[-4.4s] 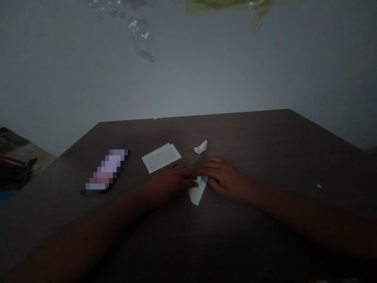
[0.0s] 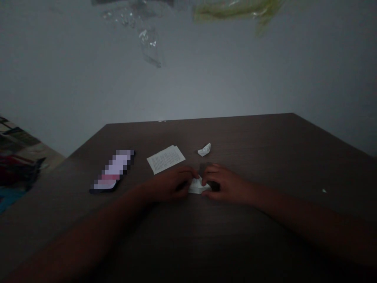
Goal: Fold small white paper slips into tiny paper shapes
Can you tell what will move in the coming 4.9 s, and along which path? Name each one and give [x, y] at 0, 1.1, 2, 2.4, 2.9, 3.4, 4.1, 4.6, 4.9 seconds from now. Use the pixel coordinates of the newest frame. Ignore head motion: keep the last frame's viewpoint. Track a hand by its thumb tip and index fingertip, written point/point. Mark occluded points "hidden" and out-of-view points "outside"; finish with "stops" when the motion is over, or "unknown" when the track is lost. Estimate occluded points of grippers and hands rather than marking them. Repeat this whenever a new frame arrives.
white paper slip with triangular folds: [198, 186] [200, 184] [195, 176] [193, 177] [200, 181] [204, 181] [204, 181] stops
left hand: [187, 188]/[192, 189] [196, 182]/[197, 184] [191, 177]/[193, 174] [185, 178]/[193, 173] [191, 185]/[198, 176] [194, 186]/[201, 181] [192, 190]/[202, 188] [192, 190]/[203, 188] [196, 191]/[200, 189]
right hand: [202, 195]/[202, 189] [202, 179]/[203, 181] [199, 195]/[193, 181] [199, 194]/[193, 179] [202, 178]/[197, 180] [203, 184]/[200, 179] [205, 178]/[205, 177] [208, 167]/[212, 167] [211, 162]/[213, 164]

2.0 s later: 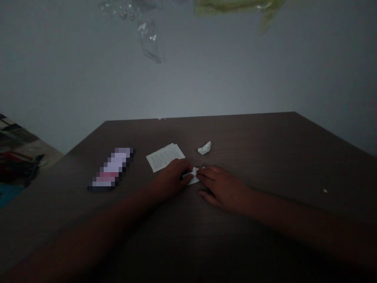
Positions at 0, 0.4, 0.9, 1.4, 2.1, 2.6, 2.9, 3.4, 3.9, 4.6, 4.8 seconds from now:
white paper slip with triangular folds: [194, 175] [192, 176] [199, 180] [204, 180] [203, 180] [204, 179] [205, 177] [200, 179] stops
left hand: [190, 176]/[192, 173] [185, 177]/[192, 171] [190, 184]/[197, 175] [193, 185]/[201, 180] [191, 189]/[202, 187] [191, 189]/[202, 187] [195, 190]/[200, 188] [194, 182]/[196, 180] [193, 182]/[199, 178] [194, 182]/[202, 181] [195, 182]/[202, 181]
right hand: [198, 194]/[192, 180] [198, 193]/[192, 178] [202, 177]/[196, 179] [202, 183]/[199, 178] [204, 177]/[204, 176] [208, 166]/[212, 166] [210, 161]/[213, 163] [208, 174]/[204, 173] [207, 172]/[207, 175] [205, 174]/[206, 172] [205, 173]/[208, 171]

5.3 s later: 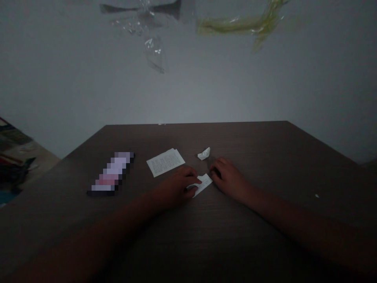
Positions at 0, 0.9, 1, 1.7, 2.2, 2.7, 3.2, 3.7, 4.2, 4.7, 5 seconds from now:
white paper slip with triangular folds: [202, 183] [203, 166] [208, 161] [201, 184] [201, 186] [200, 182] [196, 179] [195, 183] stops
left hand: [194, 188]/[201, 186] [193, 180]/[198, 170] [192, 178]/[196, 167] [196, 193]/[199, 188] [195, 193]/[199, 185] [192, 184]/[197, 186] [192, 179]/[193, 181] [189, 180]/[193, 181] [190, 184]/[193, 182] [190, 189]/[193, 185] [188, 190]/[192, 186]
right hand: [211, 173]/[209, 174] [215, 167]/[214, 168] [214, 169]/[211, 171] [206, 182]/[201, 181] [203, 194]/[200, 185] [204, 181]/[205, 185] [202, 189]/[195, 185] [199, 208]/[188, 189] [197, 215]/[188, 190] [197, 211]/[188, 190] [199, 209]/[189, 189]

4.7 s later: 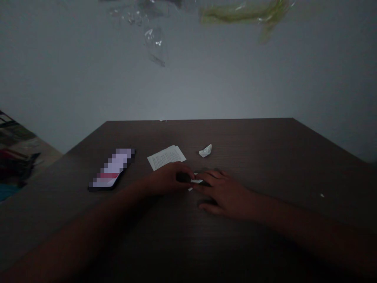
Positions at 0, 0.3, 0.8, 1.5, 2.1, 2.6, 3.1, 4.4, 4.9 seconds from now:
white paper slip with triangular folds: [196, 181] [196, 181] [195, 180] [199, 179] [198, 178] [200, 177] [204, 180] [208, 184] [208, 182]
left hand: [191, 186]/[194, 182] [189, 187]/[193, 183] [188, 181]/[192, 184] [190, 189]/[194, 183] [190, 189]/[192, 184] [191, 188]/[195, 184] [195, 187]/[200, 186] [200, 186]/[205, 189] [196, 186]/[200, 187]
right hand: [197, 208]/[188, 187] [199, 206]/[189, 186] [199, 207]/[190, 189] [206, 196]/[195, 186] [209, 188]/[198, 178] [216, 177]/[210, 169] [209, 189]/[205, 185] [211, 185]/[211, 189] [212, 185]/[212, 189]

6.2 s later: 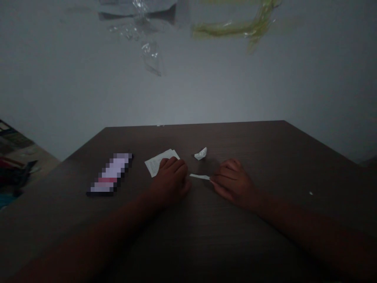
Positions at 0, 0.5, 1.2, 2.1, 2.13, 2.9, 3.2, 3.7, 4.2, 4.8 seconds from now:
white paper slip with triangular folds: [201, 177] [201, 175] [200, 173] [203, 185] [203, 184] [203, 185] [202, 183] [203, 184] [202, 186] [204, 187]
left hand: [185, 178]/[187, 179] [196, 186]/[197, 191] [191, 178]/[192, 182] [195, 190]/[197, 185] [194, 189]/[197, 185] [195, 189]/[196, 190] [196, 189]/[199, 184] [193, 184]/[196, 188] [193, 191]/[197, 187] [195, 186]/[198, 188]
right hand: [211, 182]/[209, 184] [208, 183]/[204, 184] [220, 167]/[219, 170] [207, 187]/[207, 184] [207, 187]/[207, 184] [208, 187]/[208, 187] [208, 185]/[207, 186] [208, 188]/[207, 188] [209, 185]/[208, 187] [204, 187]/[203, 186]

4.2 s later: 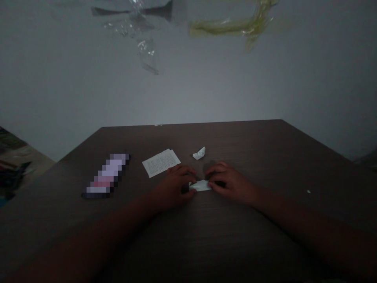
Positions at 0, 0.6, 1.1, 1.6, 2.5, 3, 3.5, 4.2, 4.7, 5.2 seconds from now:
left hand: [192, 191]/[196, 187] [194, 186]/[197, 188] [194, 194]/[193, 190] [190, 186]/[193, 189] [189, 186]/[191, 186] [189, 185]/[191, 188] stops
right hand: [208, 185]/[207, 187] [203, 187]/[202, 186] [209, 185]/[209, 187] [207, 185]/[206, 186] [208, 183]/[205, 185] [208, 182]/[205, 184] [209, 177]/[208, 181] [211, 179]/[211, 182] stops

